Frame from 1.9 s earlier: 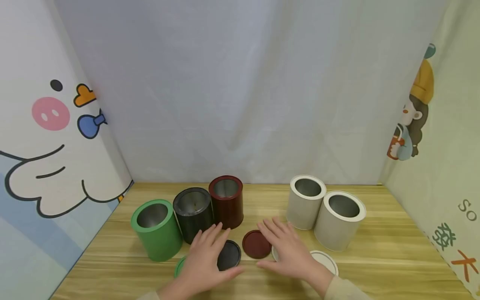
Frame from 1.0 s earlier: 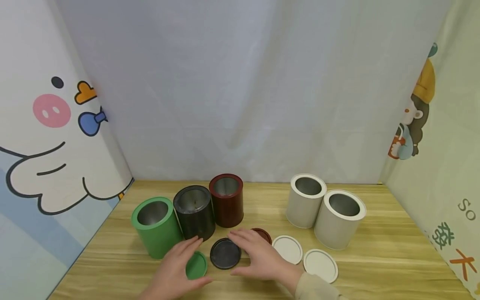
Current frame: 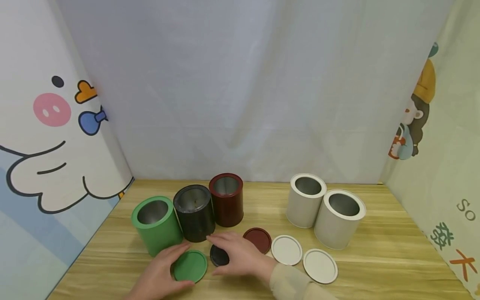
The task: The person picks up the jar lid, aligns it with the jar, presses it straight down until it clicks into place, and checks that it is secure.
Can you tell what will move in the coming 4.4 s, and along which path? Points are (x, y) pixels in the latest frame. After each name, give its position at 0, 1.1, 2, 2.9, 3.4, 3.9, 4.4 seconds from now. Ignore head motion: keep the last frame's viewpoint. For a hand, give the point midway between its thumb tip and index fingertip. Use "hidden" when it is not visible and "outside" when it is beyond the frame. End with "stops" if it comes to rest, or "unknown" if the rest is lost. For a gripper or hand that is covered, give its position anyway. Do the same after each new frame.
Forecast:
green round lid: (191, 267) (190, 267) (191, 268) (194, 263) (194, 255) (191, 247) (185, 237)
right hand: (208, 248) (200, 256) (198, 257) (201, 253) (202, 248) (200, 239) (195, 230)

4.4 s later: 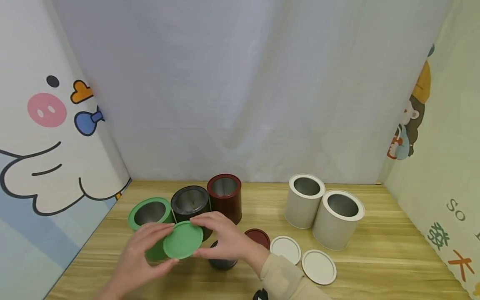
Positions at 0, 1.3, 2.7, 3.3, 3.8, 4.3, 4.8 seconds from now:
green round lid: (183, 240) (164, 220) (150, 212) stops
left hand: (177, 238) (161, 220) (147, 211) stops
right hand: (193, 232) (175, 213) (164, 206) (164, 207) (163, 209) stops

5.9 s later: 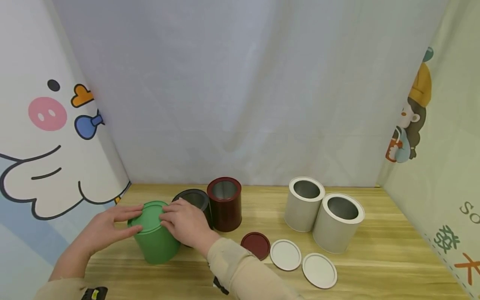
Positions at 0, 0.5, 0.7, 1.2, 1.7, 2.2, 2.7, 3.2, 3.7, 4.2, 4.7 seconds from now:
left hand: (146, 214) (146, 214) (146, 215) (145, 210) (155, 212) (175, 219) (194, 227) (215, 240) (219, 252) stops
right hand: (163, 216) (162, 217) (163, 217) (163, 221) (175, 226) (193, 230) (211, 234) (224, 235) (231, 243) (230, 250) (229, 251)

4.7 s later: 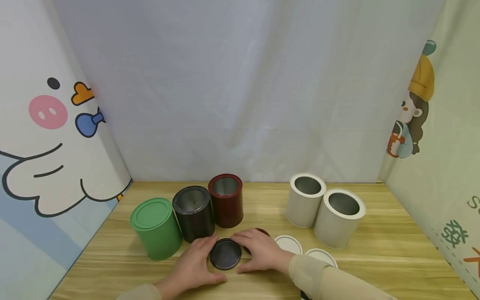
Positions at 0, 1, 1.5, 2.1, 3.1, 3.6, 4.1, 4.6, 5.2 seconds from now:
black round lid: (225, 253) (225, 256) (228, 253) (227, 239) (225, 222) (223, 216) (218, 212) (206, 202) (195, 195)
left hand: (222, 249) (221, 251) (221, 249) (220, 236) (217, 219) (214, 214) (210, 209) (200, 201) (189, 195)
right hand: (231, 247) (229, 248) (230, 247) (231, 235) (231, 218) (229, 212) (225, 208) (216, 199) (205, 192)

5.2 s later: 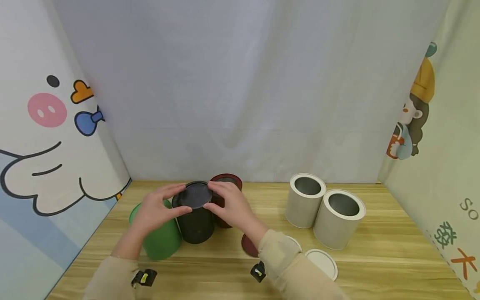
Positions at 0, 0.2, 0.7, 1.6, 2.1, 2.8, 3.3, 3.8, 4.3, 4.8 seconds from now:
right hand: (205, 192) (204, 192) (201, 193) (200, 195) (199, 195) stops

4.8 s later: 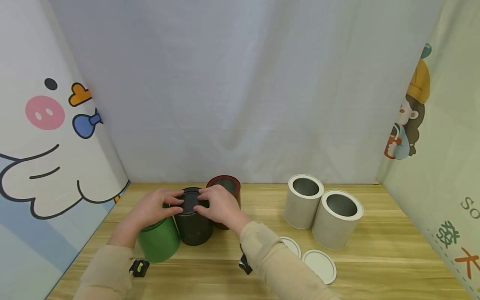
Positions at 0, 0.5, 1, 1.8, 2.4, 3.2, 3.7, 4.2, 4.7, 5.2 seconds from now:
left hand: (184, 203) (184, 203) (187, 203) (210, 207) (232, 217) (245, 230) (246, 232) (248, 235) (249, 237) (248, 238)
right hand: (196, 200) (197, 200) (202, 204) (223, 212) (243, 217) (257, 227) (260, 231) (259, 236) (258, 239) (256, 239)

